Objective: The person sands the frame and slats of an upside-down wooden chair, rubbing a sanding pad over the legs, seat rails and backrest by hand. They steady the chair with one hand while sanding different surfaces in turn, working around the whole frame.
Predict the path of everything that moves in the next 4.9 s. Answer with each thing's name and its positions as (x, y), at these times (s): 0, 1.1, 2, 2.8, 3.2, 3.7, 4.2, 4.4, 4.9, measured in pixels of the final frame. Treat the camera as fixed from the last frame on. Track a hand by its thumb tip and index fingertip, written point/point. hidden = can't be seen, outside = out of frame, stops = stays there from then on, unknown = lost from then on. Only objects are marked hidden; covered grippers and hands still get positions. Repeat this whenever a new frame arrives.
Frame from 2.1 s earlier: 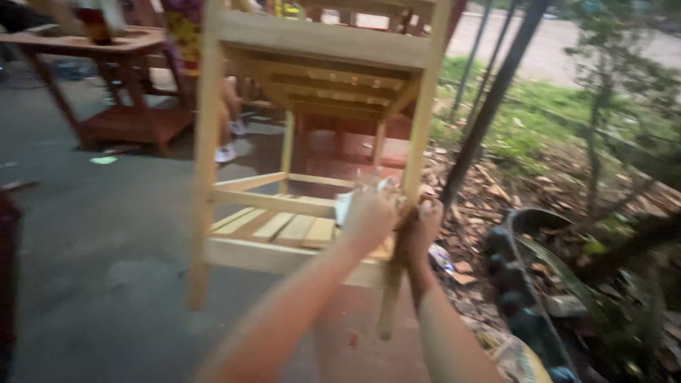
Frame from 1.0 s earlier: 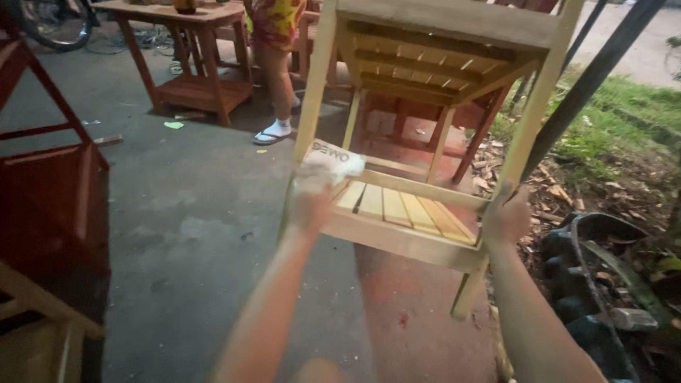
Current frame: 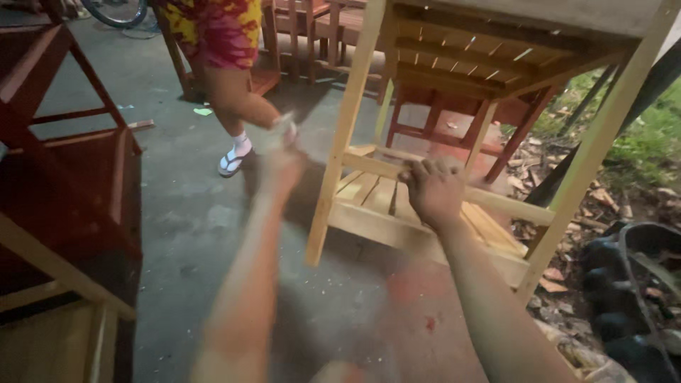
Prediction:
unpainted slatted wooden chair frame: (458, 133) (459, 150) (459, 148) (456, 155) stops
piece of sandpaper: (283, 132) (330, 166) (329, 168) (307, 226) (305, 234) (304, 234) (304, 261) (303, 230) (306, 235)
left hand: (296, 132)/(291, 127) (335, 174)/(329, 155) (337, 185)/(329, 164) (314, 222)/(320, 224) (312, 229)/(317, 231) (306, 231)/(313, 232) (305, 234)/(308, 237) (308, 231)/(315, 229) (304, 224)/(305, 226)
right hand: (401, 175)/(409, 161) (345, 230)/(347, 198) (361, 226)/(348, 198) (356, 227)/(346, 197) stops

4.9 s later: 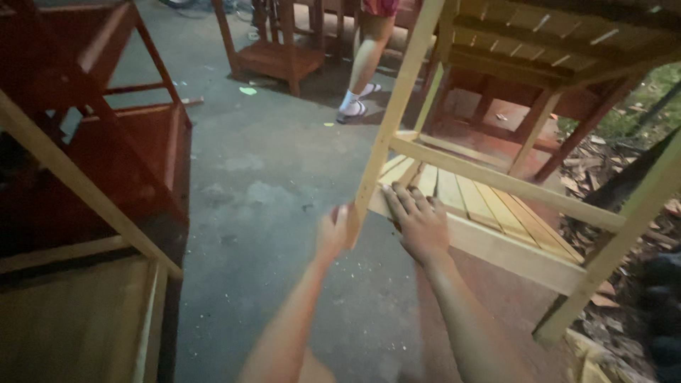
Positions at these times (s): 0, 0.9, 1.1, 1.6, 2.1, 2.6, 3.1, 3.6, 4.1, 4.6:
piece of sandpaper: (343, 219) (341, 218) (338, 218) (333, 218) (332, 232) (340, 218) (373, 270) (381, 231) (380, 254) (365, 232)
left hand: (341, 208)/(342, 210) (363, 241)/(372, 225) (359, 241)/(369, 224) (349, 249)/(359, 231) (350, 253)/(358, 243) (350, 254)/(368, 237) (371, 258)/(365, 254) (359, 206)/(355, 204) (369, 196)/(362, 188) (370, 199)/(366, 186)
right hand: (394, 220)/(387, 185) (398, 223)/(387, 187) (398, 226)/(388, 189) (397, 225)/(385, 188) (399, 223)/(386, 186) (399, 223)/(388, 187) (383, 237)/(384, 211) (396, 233)/(400, 213) (387, 243)/(386, 230) (365, 217)/(368, 202)

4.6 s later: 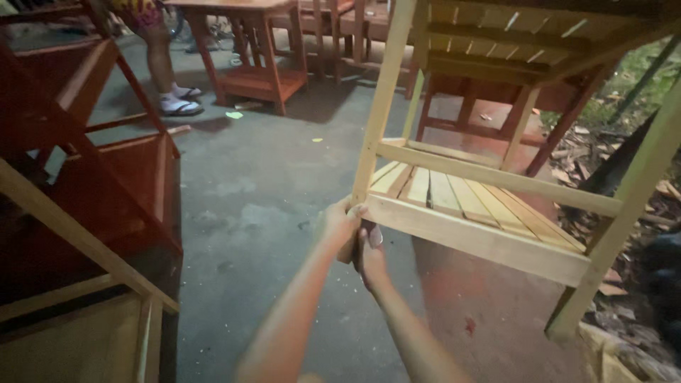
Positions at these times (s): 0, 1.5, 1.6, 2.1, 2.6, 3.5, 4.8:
piece of sandpaper: (364, 243) (361, 254) (360, 243) (356, 276) (358, 266) (364, 247) (356, 277)
left hand: (365, 208)/(360, 196) (364, 208)/(360, 197) (366, 207)/(363, 198) (365, 209)/(361, 200) (365, 208)/(362, 199) (368, 208)/(364, 199) (348, 218)/(339, 214)
right hand: (362, 227)/(364, 212) (370, 232)/(350, 225) (354, 235)/(346, 225) (359, 248)/(355, 232) (359, 246)/(352, 237) (359, 243)/(356, 230) (370, 274)/(369, 266)

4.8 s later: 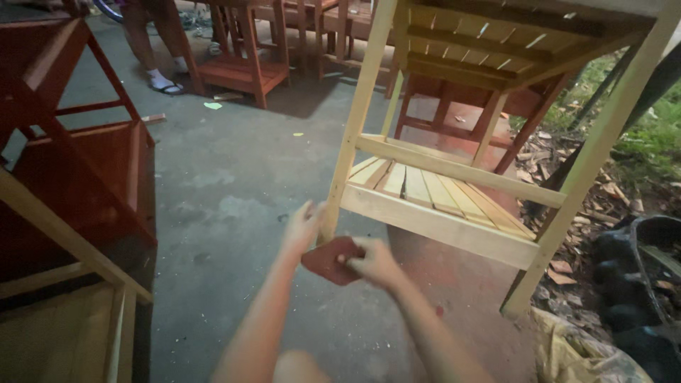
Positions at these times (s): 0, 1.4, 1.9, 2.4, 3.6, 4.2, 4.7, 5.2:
unpainted slatted wooden chair frame: (463, 133) (465, 140) (458, 158) (458, 158) (458, 158) (463, 139) stops
piece of sandpaper: (332, 261) (311, 226) (342, 301) (345, 298) (296, 209) (335, 173) (328, 203) (323, 241)
left hand: (326, 206)/(317, 203) (335, 236)/(303, 220) (318, 258)/(313, 261) (351, 291)/(343, 291) (314, 224)/(309, 204) (339, 194)/(337, 177) (340, 221)/(343, 202) (336, 235)/(335, 217)
right hand: (345, 258)/(344, 251) (364, 207)/(375, 191) (371, 231)/(375, 204) (348, 306)/(344, 301) (357, 224)/(368, 200) (378, 213)/(377, 198) stops

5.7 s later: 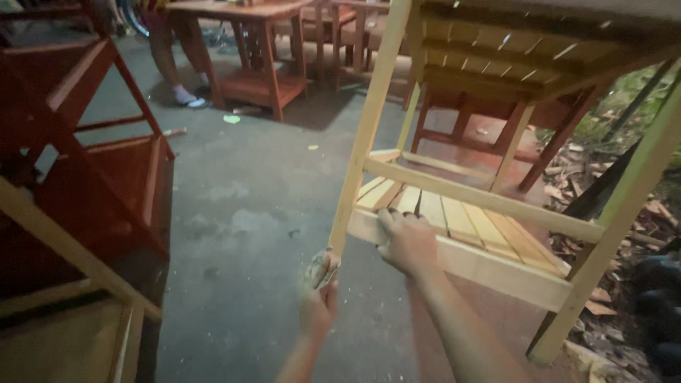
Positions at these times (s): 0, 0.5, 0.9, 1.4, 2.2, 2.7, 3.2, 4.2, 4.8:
unpainted slatted wooden chair frame: (490, 154) (487, 152) (490, 153) (485, 151) (490, 146) (491, 142) (497, 129) (525, 138) (520, 136)
piece of sandpaper: (321, 270) (335, 222) (326, 224) (327, 216) (332, 216) (336, 225) (339, 215) (357, 154) (364, 151)
left hand: (339, 268)/(338, 248) (358, 220)/(363, 196) (348, 231)/(355, 210) (345, 222)/(362, 198) (349, 226)/(364, 200) (347, 232)/(345, 206) (352, 225)/(345, 202) (376, 167)/(376, 128) (394, 171)/(386, 137)
right hand: (386, 238)/(385, 219) (385, 238)/(385, 219) (385, 241)/(384, 221) (386, 240)/(384, 219) (380, 241)/(386, 218) (427, 183)/(445, 190) (417, 183)/(441, 189) (425, 182)/(432, 198) (421, 179)/(429, 198)

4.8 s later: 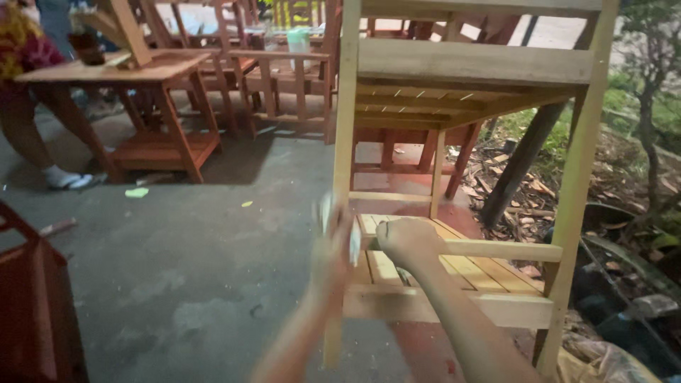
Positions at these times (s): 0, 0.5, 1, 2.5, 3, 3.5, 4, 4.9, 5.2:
piece of sandpaper: (338, 227) (323, 265) (323, 280) (333, 151) (335, 158) (338, 153) (343, 144) (328, 114) (320, 211)
left hand: (362, 231)/(349, 203) (336, 281)/(343, 248) (344, 279)/(347, 248) (352, 165)/(355, 143) (356, 179)/(361, 145) (356, 168)/(362, 148) (361, 167)/(362, 139) (356, 142)/(354, 108) (337, 237)/(350, 208)
right hand: (383, 228)/(393, 242) (382, 226)/(389, 239) (386, 225)/(395, 240) (384, 222)/(394, 237) (384, 222)/(393, 235) (384, 223)/(389, 235) (383, 222)/(390, 234) (384, 223)/(390, 230) (381, 215)/(386, 223)

